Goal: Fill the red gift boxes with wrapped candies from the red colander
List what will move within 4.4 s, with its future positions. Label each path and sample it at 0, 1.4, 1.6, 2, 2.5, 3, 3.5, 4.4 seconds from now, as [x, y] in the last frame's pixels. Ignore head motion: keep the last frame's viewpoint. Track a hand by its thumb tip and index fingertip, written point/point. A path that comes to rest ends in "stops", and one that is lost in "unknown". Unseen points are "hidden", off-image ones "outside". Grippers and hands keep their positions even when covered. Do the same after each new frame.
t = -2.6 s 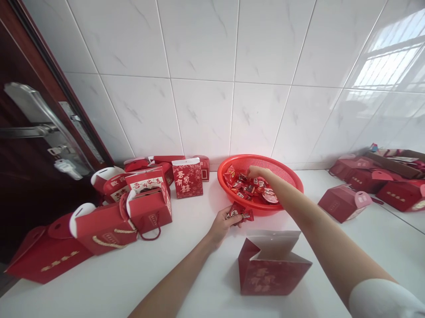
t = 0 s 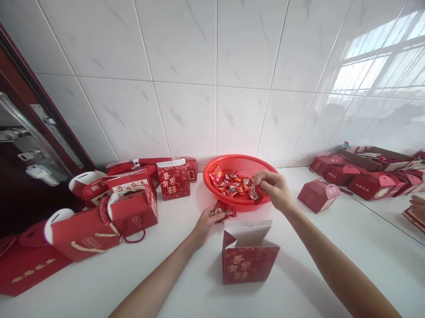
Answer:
red floral gift box with gold characters: [248, 256] [248, 256] [248, 256] [248, 256] [248, 256] [248, 256] [248, 256] [255, 262]
bunch of red wrapped candies: [223, 211] [222, 214] [224, 215] [221, 214] [221, 215] [217, 211] [229, 223] [264, 229]
small wrapped candy: [254, 192] [250, 208] hidden hidden hidden hidden hidden hidden
left hand: [227, 212]/[225, 213] [230, 218]/[226, 220] [231, 220]/[226, 223] [228, 217]/[225, 218] [234, 219]/[227, 221] [222, 210]/[225, 221] [238, 225]/[236, 219] [249, 276]/[259, 236]
right hand: [257, 182]/[258, 185] [260, 212]/[255, 218] [267, 210]/[249, 201] [254, 227]/[232, 218] [241, 227]/[237, 212] [257, 225]/[252, 230] [241, 219]/[247, 223] [268, 223]/[274, 228]

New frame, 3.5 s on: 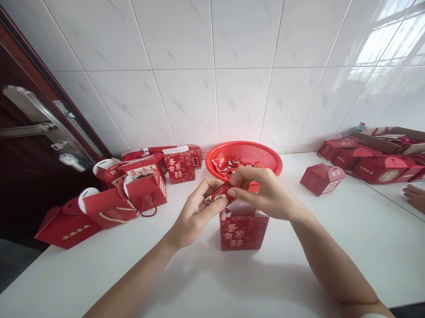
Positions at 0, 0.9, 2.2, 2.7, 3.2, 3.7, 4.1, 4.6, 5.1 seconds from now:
red floral gift box with gold characters: [243, 228] [247, 232] [242, 226] [242, 225] [237, 236] [240, 246] [241, 246] [242, 248] [244, 256]
bunch of red wrapped candies: [218, 195] [249, 200] hidden hidden hidden hidden hidden hidden hidden
left hand: [227, 197]/[227, 193] [238, 239]/[248, 209] [235, 209]/[242, 202] [235, 223]/[233, 194] [227, 218]/[228, 217] [228, 217]/[225, 203] [230, 218]/[225, 215] [228, 215]/[226, 214] [226, 215]/[232, 226]
right hand: [229, 192]/[235, 195] [254, 195]/[258, 199] [265, 190]/[257, 179] [254, 211]/[248, 214] [246, 221]/[239, 221] [245, 217]/[239, 210] [246, 215]/[240, 211] [244, 212]/[242, 216] [247, 212]/[246, 221]

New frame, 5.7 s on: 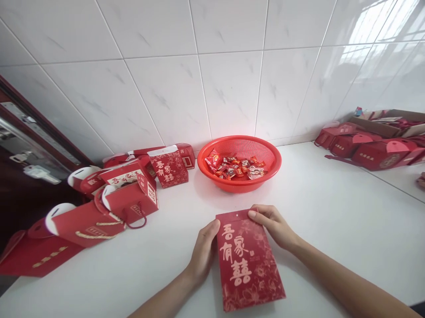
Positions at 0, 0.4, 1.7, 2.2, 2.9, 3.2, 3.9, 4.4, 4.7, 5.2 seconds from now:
red floral gift box with gold characters: [248, 259] [249, 227] [247, 260] [249, 263] [249, 265] [251, 269] [251, 270] [250, 269] [252, 269] [253, 225]
left hand: [221, 219]/[235, 226] [235, 236]/[236, 217] [221, 219]/[233, 233] [223, 222]/[231, 237] [228, 223]/[232, 238] [229, 225]/[231, 240] [231, 227]/[232, 241] [232, 226]/[232, 238] [229, 223]/[234, 235] [237, 233]/[238, 215]
right hand: [249, 211]/[253, 225] [266, 200]/[261, 209] [250, 215]/[257, 230] [248, 217]/[255, 230] [248, 216]/[252, 231] [247, 220]/[252, 232] [246, 222]/[250, 233] [246, 221]/[250, 232] [248, 219]/[252, 231] [268, 198]/[265, 205]

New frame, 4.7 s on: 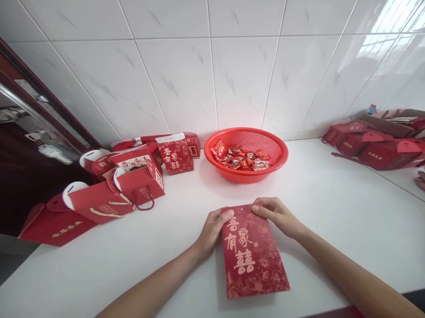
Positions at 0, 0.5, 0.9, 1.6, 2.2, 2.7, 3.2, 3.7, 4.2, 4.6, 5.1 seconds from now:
red floral gift box with gold characters: [254, 251] [257, 212] [258, 214] [259, 211] [257, 207] [257, 209] [307, 191] [328, 170] [332, 168] [335, 166] [339, 163]
left hand: [234, 209]/[238, 221] [241, 218]/[242, 203] [242, 217]/[244, 204] [244, 234]/[243, 204] [244, 237]/[233, 201] [243, 225]/[238, 201] [242, 225]/[238, 205] [241, 225]/[243, 216] [240, 225]/[243, 219] stops
right hand: [253, 206]/[255, 218] [275, 187]/[270, 195] [274, 188]/[268, 195] [278, 182]/[272, 189] [280, 180]/[273, 187] [278, 184]/[270, 190] [326, 164]/[324, 173] [345, 161]/[345, 165] unknown

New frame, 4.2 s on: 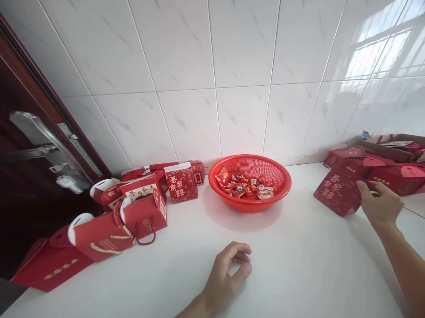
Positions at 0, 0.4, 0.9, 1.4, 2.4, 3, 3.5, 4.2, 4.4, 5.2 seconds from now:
red floral gift box with gold characters: [182, 183] [182, 183] [182, 183] [182, 183] [187, 182] [196, 184] [201, 204] [242, 224] stops
left hand: [249, 264]/[252, 257] [249, 264]/[252, 259] [246, 262]/[250, 260] [230, 248]/[233, 252] [184, 177]/[181, 169] [187, 178]/[190, 178] [193, 188]/[193, 187] [228, 232]/[233, 207] [231, 225]/[237, 215] [231, 227]/[243, 216]

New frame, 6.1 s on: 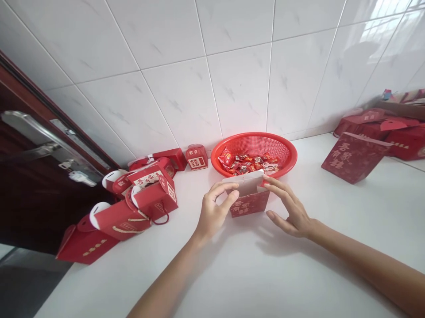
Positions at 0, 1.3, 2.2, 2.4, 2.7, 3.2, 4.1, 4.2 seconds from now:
red and silver wrapped candy: hidden hidden hidden hidden hidden [254, 159] [254, 141] [253, 148]
left hand: [237, 191]/[240, 187] [223, 190]/[234, 188] [238, 200]/[238, 189] [238, 200]/[238, 189] [238, 199]/[239, 190] [238, 198]/[239, 189] [235, 198]/[234, 186] [231, 197]/[230, 188]
right hand: [269, 210]/[265, 186] [273, 151]/[267, 150] [257, 161]/[259, 160] [255, 158]/[257, 158] [252, 152]/[254, 153] [251, 160]/[252, 160] [255, 139]/[258, 144] [256, 146]/[253, 151]

